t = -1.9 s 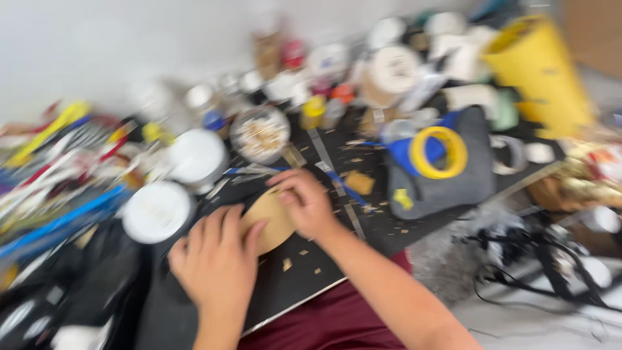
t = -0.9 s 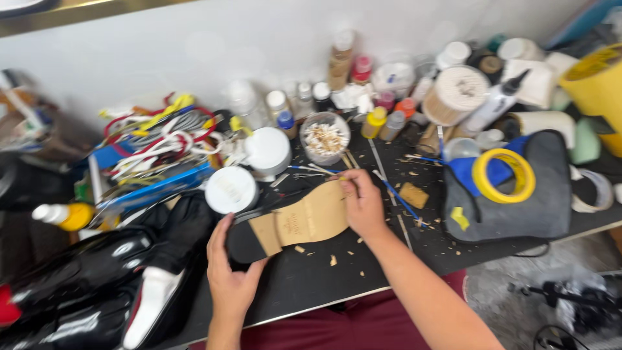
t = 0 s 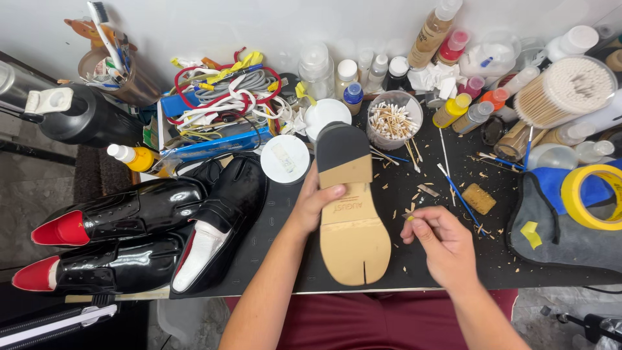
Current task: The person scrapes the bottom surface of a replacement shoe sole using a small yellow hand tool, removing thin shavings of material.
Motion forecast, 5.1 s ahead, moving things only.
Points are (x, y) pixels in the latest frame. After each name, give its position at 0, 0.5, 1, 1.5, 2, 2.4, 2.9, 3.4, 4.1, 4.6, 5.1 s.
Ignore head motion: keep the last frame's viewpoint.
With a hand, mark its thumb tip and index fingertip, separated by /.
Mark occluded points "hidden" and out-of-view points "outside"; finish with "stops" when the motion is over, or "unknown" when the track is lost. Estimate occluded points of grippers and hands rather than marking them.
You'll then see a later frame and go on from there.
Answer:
small yellow scraping blade: (410, 215) (376, 212) (393, 216) (391, 222) (390, 222) (387, 224) (385, 223) (387, 225) (389, 228) stops
left hand: (340, 188)/(337, 149) (338, 194)/(330, 145) (336, 192)/(333, 146) (337, 193)/(337, 150) (337, 195)/(337, 150) (337, 195)/(337, 151) (336, 194)/(338, 154) (336, 196)/(340, 157) (336, 195)/(341, 160) stops
right hand: (415, 222)/(411, 216) (382, 215)/(376, 209) (388, 219)/(384, 211) (384, 224)/(380, 218) (386, 225)/(382, 218) (382, 226)/(379, 221) (380, 226)/(378, 221) (381, 226)/(376, 221) (381, 230)/(377, 226) stops

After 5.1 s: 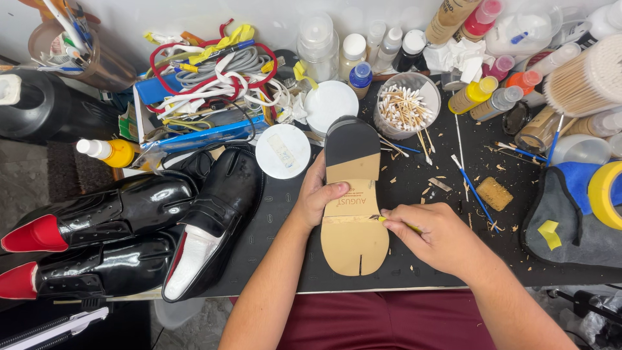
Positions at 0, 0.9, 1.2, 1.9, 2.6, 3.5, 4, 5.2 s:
black shoe with tan split-toe sole: (354, 197) (353, 201) (352, 200) (352, 198) (339, 211) (337, 208) (343, 204) (344, 205)
small yellow scraping blade: (398, 223) (397, 225) (394, 227) (416, 207) hidden hidden hidden hidden
left hand: (344, 187)/(349, 145) (345, 189)/(350, 147) (343, 188)/(348, 148) (342, 193)/(307, 150) (322, 276)/(267, 213) (312, 243)/(314, 179) (340, 234)/(337, 176) (340, 236)/(336, 178)
right hand: (389, 226)/(385, 218) (387, 228)/(389, 225) (391, 226)/(386, 222) (401, 204)/(400, 205) (370, 232)/(366, 208) (374, 201)/(374, 194) (370, 186)/(370, 180) (378, 220)/(372, 212)

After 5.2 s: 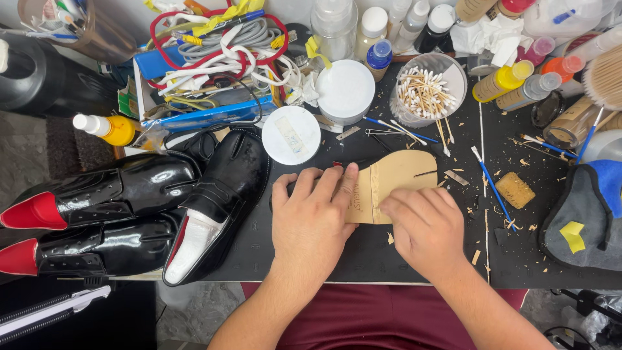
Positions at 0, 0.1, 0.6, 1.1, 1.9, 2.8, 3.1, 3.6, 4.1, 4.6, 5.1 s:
black shoe with tan split-toe sole: (357, 193) (356, 194) (358, 196) (359, 196) (357, 194) (372, 188) (373, 193) (373, 194) (374, 194) (374, 198) (375, 202)
small yellow scraping blade: hidden hidden hidden hidden hidden (459, 204) (459, 203) (463, 199) (467, 193) (471, 188) (471, 186)
left hand: (350, 225)/(350, 164) (348, 225)/(353, 165) (346, 227)/(353, 168) (348, 227)/(355, 168) (346, 221)/(353, 165) (350, 234)/(350, 185) (352, 241)/(365, 180) (352, 239)/(351, 199) (352, 246)/(359, 235) (365, 249)/(357, 187) (362, 257)/(350, 217)
right hand: (392, 210)/(386, 202) (387, 197)/(386, 193) (390, 201)/(386, 197) (391, 202)/(386, 198) (393, 217)/(383, 209) (485, 200)/(468, 195) (483, 194)/(468, 192) (485, 189)/(465, 187) stops

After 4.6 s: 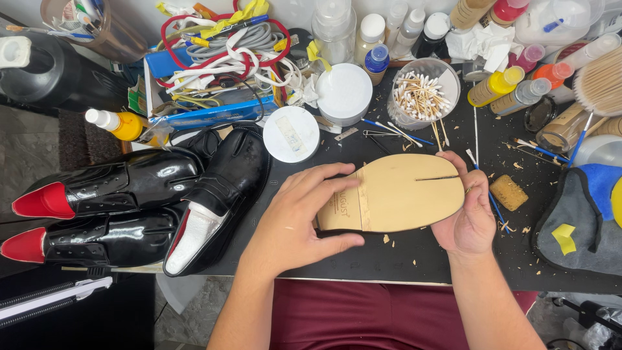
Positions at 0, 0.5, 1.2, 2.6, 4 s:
black shoe with tan split-toe sole: (370, 196) (371, 200) (323, 214) (355, 205) (358, 204)
small yellow scraping blade: (468, 190) (469, 188) (418, 201) (468, 72) (468, 72)
left hand: (359, 246)/(352, 184) (356, 253)/(344, 214) (318, 255)/(300, 186) (345, 240)/(348, 173) (350, 240)/(352, 171)
right hand: (479, 188)/(461, 187) (479, 189)/(462, 188) (412, 200)/(414, 184) (480, 119)/(516, 88) (582, 72)/(581, 70)

